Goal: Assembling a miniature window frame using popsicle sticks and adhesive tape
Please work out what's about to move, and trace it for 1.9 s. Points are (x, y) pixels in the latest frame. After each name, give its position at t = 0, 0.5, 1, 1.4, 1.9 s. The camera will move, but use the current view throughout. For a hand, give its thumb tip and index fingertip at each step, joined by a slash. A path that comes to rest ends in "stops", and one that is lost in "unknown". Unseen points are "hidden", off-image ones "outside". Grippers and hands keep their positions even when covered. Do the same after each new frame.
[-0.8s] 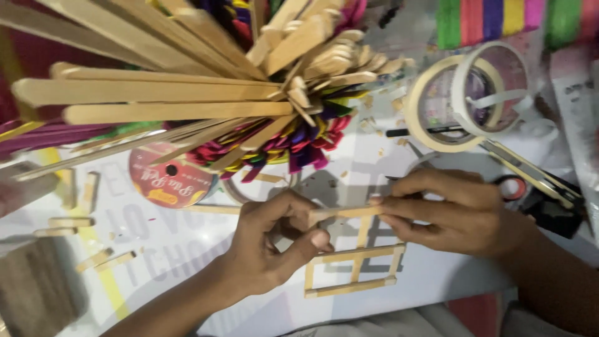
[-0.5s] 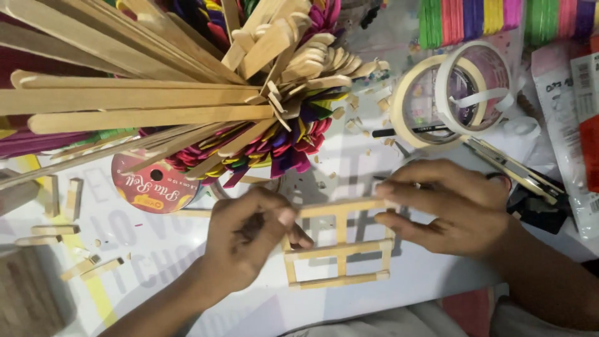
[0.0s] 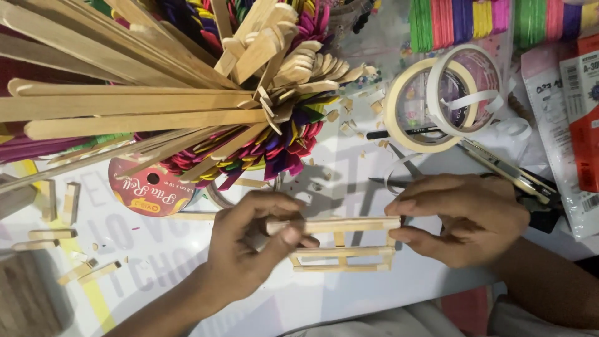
popsicle stick window frame: (340, 243) (350, 253) (342, 256) (333, 254) (347, 262)
left hand: (297, 232)/(297, 211) (314, 254)/(323, 247) (322, 254)/(329, 243) (324, 256)/(333, 234) (331, 261)/(337, 245)
right hand: (389, 227)/(404, 200) (389, 248)/(392, 229) (372, 244)/(371, 233) (368, 240)/(367, 215) (359, 236)/(355, 218)

